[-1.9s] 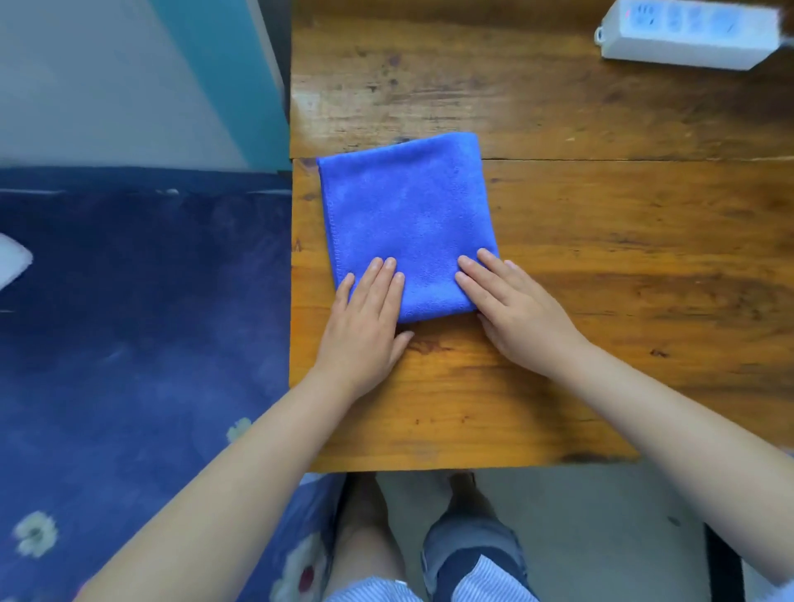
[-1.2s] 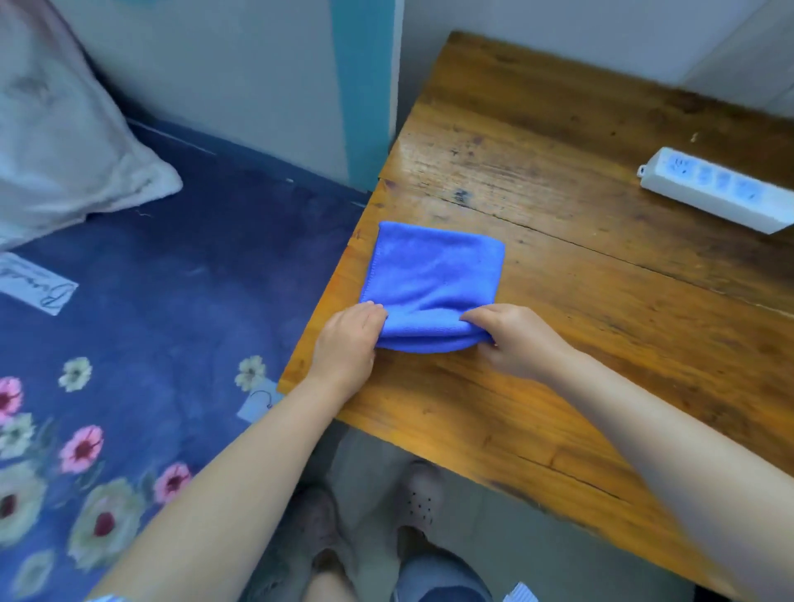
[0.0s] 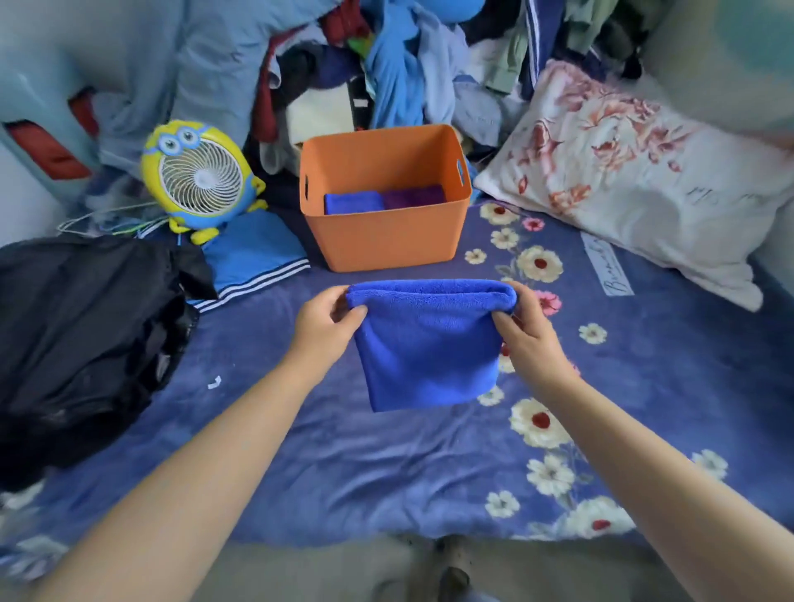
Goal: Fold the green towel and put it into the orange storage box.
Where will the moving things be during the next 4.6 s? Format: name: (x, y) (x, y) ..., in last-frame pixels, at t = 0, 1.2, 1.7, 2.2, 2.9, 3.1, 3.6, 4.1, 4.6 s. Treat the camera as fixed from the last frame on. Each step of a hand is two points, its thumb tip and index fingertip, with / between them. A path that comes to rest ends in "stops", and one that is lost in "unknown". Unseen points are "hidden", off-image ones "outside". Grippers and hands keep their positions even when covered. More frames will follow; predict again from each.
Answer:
folded blue towel: (429, 343) (360, 162) (355, 196) (356, 198) (350, 193) stops
left hand: (358, 306)/(364, 289) (327, 149)/(326, 159) (327, 190)/(317, 180) (338, 200)/(321, 200) (331, 213)/(320, 197) (335, 214)/(337, 198) (334, 202)/(338, 198) (347, 169)/(348, 169) (503, 149)/(514, 138)
right hand: (493, 313)/(484, 293) (389, 152)/(387, 157) (377, 196)/(381, 194) (380, 200)/(387, 189) (367, 208)/(377, 196) (363, 213)/(371, 196) (374, 201)/(377, 187) (407, 174)/(401, 158) (640, 178)/(647, 133)

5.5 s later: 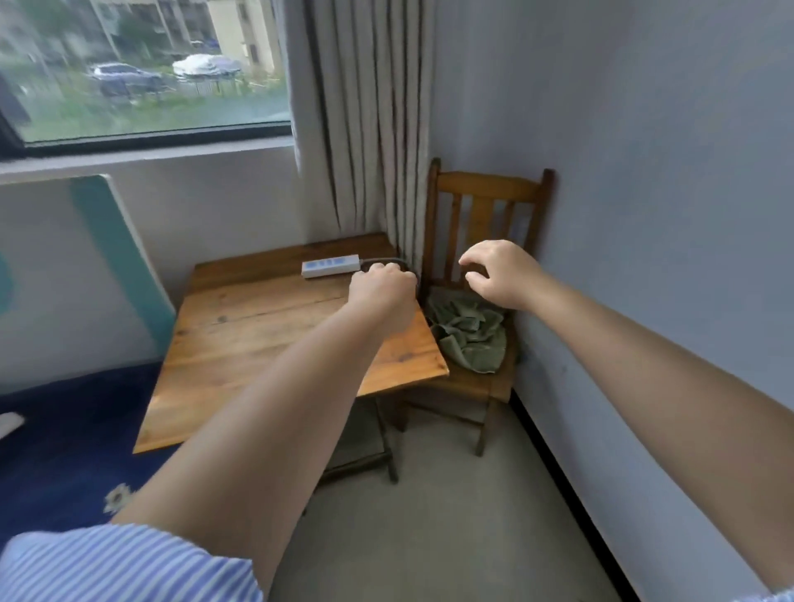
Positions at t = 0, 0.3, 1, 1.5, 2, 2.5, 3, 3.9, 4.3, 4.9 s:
green striped towel: (466, 331) (466, 331) (466, 331) (466, 330) (466, 317) (437, 224) (315, 195) (288, 356) (291, 359) (270, 333)
left hand: (401, 294)/(403, 285) (443, 276)/(444, 269) (448, 280)/(448, 281) (445, 327)/(442, 329) (454, 296)/(453, 301) (413, 169)/(414, 175) (236, 118)/(236, 120) (236, 392)/(232, 403) (209, 384)/(209, 392) (188, 341)/(190, 332)
right hand: (468, 274)/(458, 264) (498, 274)/(490, 270) (494, 298)/(492, 297) (495, 364)/(486, 360) (489, 325)/(489, 327) (452, 186)/(449, 184) (321, 133)/(317, 129) (319, 359)/(324, 366) (273, 307)/(275, 307) (266, 275)/(264, 272)

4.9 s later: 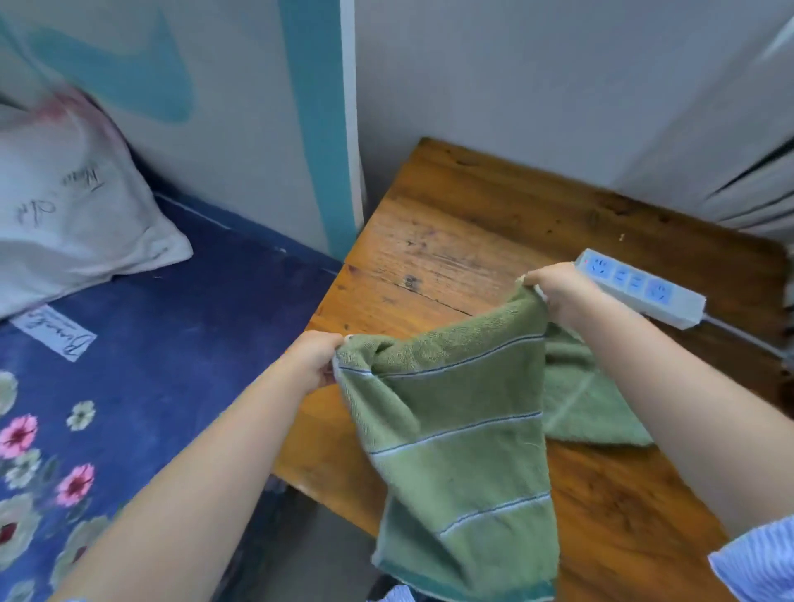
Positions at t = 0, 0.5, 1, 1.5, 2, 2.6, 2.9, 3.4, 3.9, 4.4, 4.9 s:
green striped towel: (465, 416) (484, 98) (420, 314) (410, 385) (406, 402) (411, 398) (417, 393) (415, 404) (412, 409) (412, 405) (404, 403)
left hand: (344, 349)/(350, 352) (298, 35)/(299, 29) (303, 310)/(308, 316) (293, 407)/(273, 417) (322, 402)/(290, 413) (368, 295)/(373, 286) (410, 281)/(431, 274) (366, 286)/(362, 292) (370, 284)/(360, 280) (363, 279)/(354, 277) (345, 248)/(338, 254)
right hand: (520, 285)/(521, 285) outside (535, 344)/(533, 362) (526, 493)/(516, 502) (474, 439)/(473, 407) (441, 321)/(438, 320) (498, 358)/(497, 353) (531, 342)/(536, 334) (533, 333)/(532, 335) (529, 329)/(528, 330) (537, 332)/(530, 324)

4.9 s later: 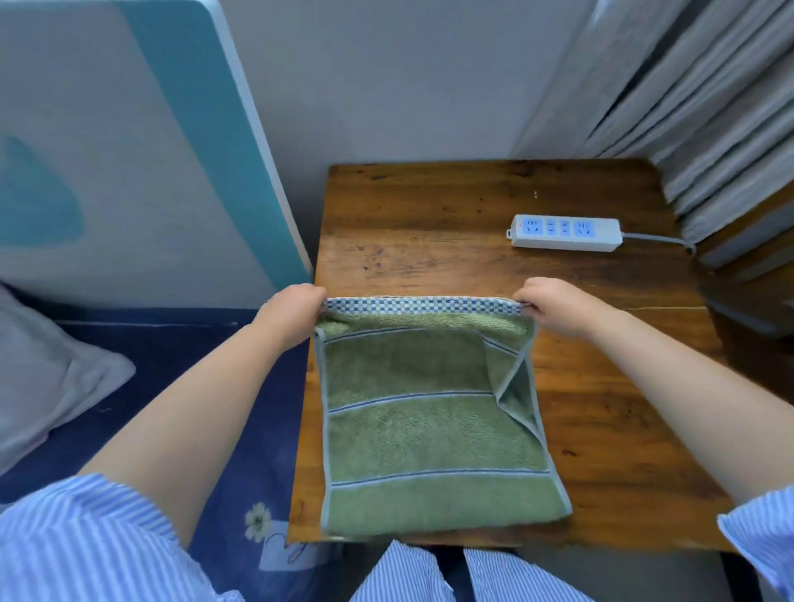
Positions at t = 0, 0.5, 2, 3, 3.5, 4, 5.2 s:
green striped towel: (432, 416) (487, 223) (440, 303) (432, 379) (432, 379) (432, 379) (438, 417)
left hand: (318, 301)/(313, 308) (286, 211)/(291, 204) (312, 376)/(320, 364) (349, 420)/(358, 417) (409, 303)/(403, 281) (364, 299)/(351, 273) (320, 424)/(334, 418)
right hand: (519, 305)/(508, 300) (743, 189)/(727, 162) (584, 382)/(577, 374) (496, 423)/(506, 426) (425, 304)/(418, 282) (467, 287)/(470, 263) (553, 421)/(539, 409)

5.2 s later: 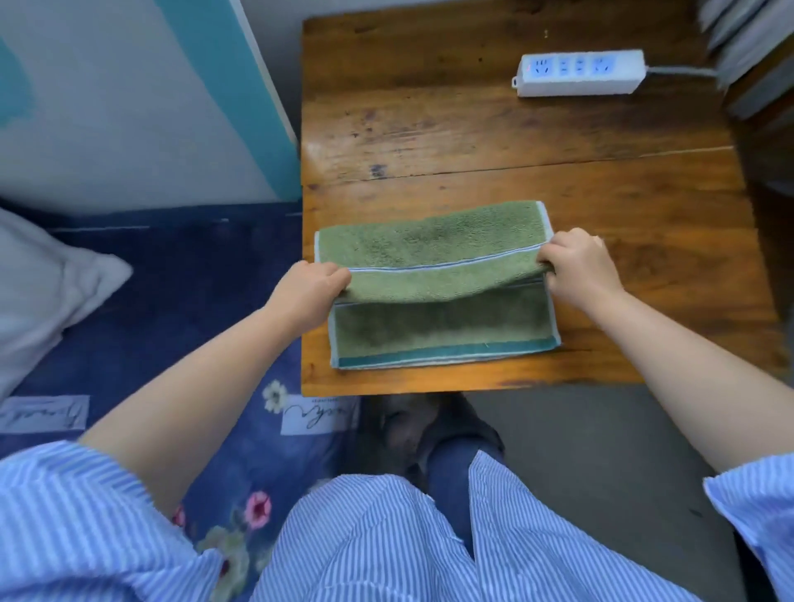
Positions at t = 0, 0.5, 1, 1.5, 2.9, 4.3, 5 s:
green striped towel: (440, 283) (438, 298) (438, 303) (437, 305) (443, 289) (379, 308) (379, 308)
left hand: (321, 286)/(334, 282) (317, 349)/(338, 348) (340, 357)/(351, 357) (407, 283)/(405, 252) (424, 323)/(404, 281) (321, 279)/(304, 265) (362, 334)/(350, 298)
right hand: (559, 266)/(544, 258) (586, 348)/(563, 340) (542, 360)/(547, 366) (426, 279)/(414, 249) (547, 296)/(549, 294) (406, 348)/(388, 324) (420, 276)/(428, 244)

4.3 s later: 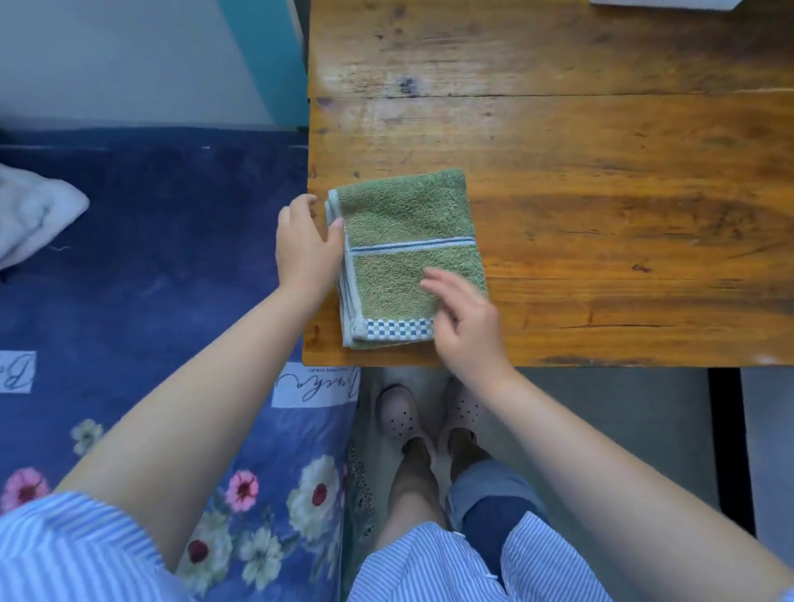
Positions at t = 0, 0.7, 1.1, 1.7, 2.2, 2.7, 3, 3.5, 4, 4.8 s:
green striped towel: (407, 258) (407, 258) (407, 258) (395, 304) outside outside outside outside outside outside
left hand: (333, 217)/(312, 199) (382, 290)/(367, 245) (410, 344)/(390, 312) (361, 424)/(367, 378) outside outside unknown
right hand: (444, 309)/(420, 278) (459, 220)/(470, 182) (494, 335)/(453, 318) (466, 331)/(421, 325) outside outside outside unknown

